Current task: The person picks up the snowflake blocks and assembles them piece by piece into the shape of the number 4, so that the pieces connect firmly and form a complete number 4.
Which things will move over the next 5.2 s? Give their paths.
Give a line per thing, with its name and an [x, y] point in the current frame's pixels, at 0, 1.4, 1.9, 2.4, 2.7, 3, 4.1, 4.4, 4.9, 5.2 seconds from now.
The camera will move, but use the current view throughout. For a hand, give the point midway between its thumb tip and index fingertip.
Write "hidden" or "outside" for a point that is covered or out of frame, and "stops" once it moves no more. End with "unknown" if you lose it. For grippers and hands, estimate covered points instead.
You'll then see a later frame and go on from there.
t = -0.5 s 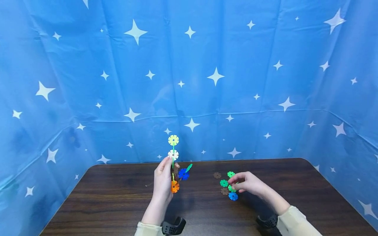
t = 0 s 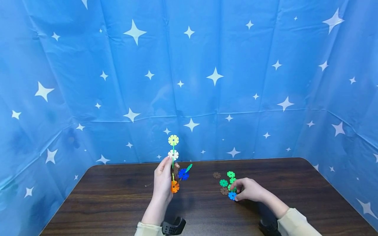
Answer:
light blue snowflake block: [233, 195] [222, 178] [204, 161] [197, 163] [196, 164] [195, 164] [198, 167] stops
right hand: [225, 189] [215, 172] [200, 156] [193, 158] [192, 159] [191, 160] [207, 161] [220, 167] [224, 178] [223, 179]

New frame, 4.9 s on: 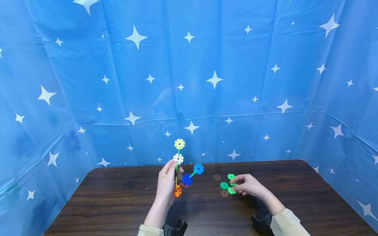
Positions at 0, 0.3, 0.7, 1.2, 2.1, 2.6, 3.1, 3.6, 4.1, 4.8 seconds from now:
light green snowflake block: [232, 190] [232, 190] [232, 190] [232, 190] [232, 190] [233, 187] [214, 163] [208, 160] [205, 163] [203, 163]
left hand: [175, 160] [175, 160] [176, 158] [187, 167] [186, 169] [186, 168] [184, 164] stops
right hand: [224, 180] [224, 181] [223, 182] [223, 184] [223, 184] [225, 180] [208, 157] [204, 155] [201, 159] [199, 159]

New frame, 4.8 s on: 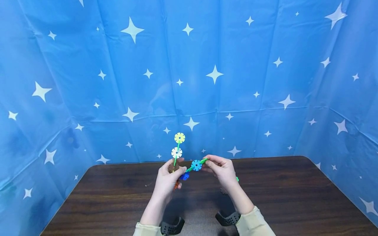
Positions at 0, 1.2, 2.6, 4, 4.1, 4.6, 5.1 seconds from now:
light green snowflake block: [237, 179] hidden [234, 179] [224, 165] [222, 163] [216, 162] [214, 162]
right hand: [199, 156] [200, 158] [228, 173] [218, 160] [216, 158] [209, 156] [207, 156]

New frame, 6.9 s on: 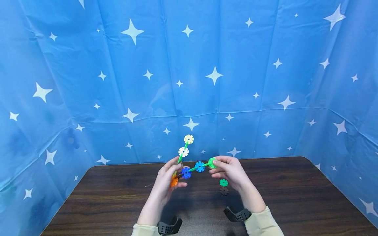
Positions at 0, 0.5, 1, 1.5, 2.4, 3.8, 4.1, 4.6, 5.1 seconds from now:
multicolored snowflake block assembly: [182, 164] [185, 155] [179, 159] [179, 161] [175, 159] stops
light blue snowflake block: [200, 167] [203, 160] [197, 164] [196, 167] [192, 166] stops
light green snowflake block: [206, 165] [209, 159] [204, 163] [202, 164] [199, 163] stops
light green snowflake block: [213, 163] [216, 158] [211, 161] [209, 162] stops
dark green snowflake block: [224, 182] [224, 182] [224, 182] [224, 182] [224, 182] [224, 181] [216, 179] [200, 179] [196, 178]
left hand: [177, 157] [182, 157] [187, 157] [189, 159] [186, 158] [188, 159] [186, 158] stops
right hand: [205, 158] [209, 153] [203, 157] [202, 157] [216, 163] [218, 176] [210, 174] [196, 176] [193, 175]

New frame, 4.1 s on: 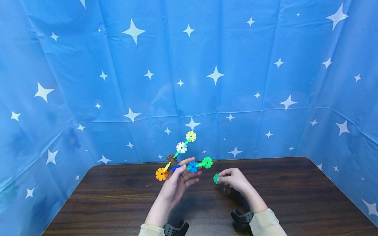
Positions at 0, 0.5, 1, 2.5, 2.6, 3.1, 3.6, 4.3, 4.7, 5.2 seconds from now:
dark green snowflake block: [217, 179] [201, 179] [197, 178] [199, 177] [200, 178] [198, 177] [197, 175] stops
right hand: [211, 174] [197, 176] [194, 175] [195, 174] [195, 173] [194, 173] [194, 174] [194, 172] [196, 172] [193, 174]

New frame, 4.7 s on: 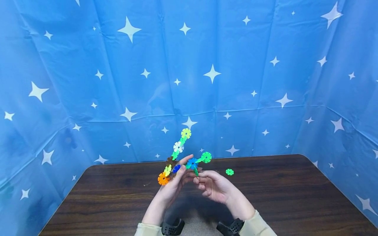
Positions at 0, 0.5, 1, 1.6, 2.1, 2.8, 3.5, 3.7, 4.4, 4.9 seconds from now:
brown snowflake block: hidden hidden hidden [222, 190] [222, 190] [222, 189] [221, 192] [219, 193] [199, 185] [198, 181]
right hand: [193, 171] [190, 172] [194, 173] [206, 178] [216, 183] [217, 184] [216, 186] [215, 187] [197, 181] [195, 178]

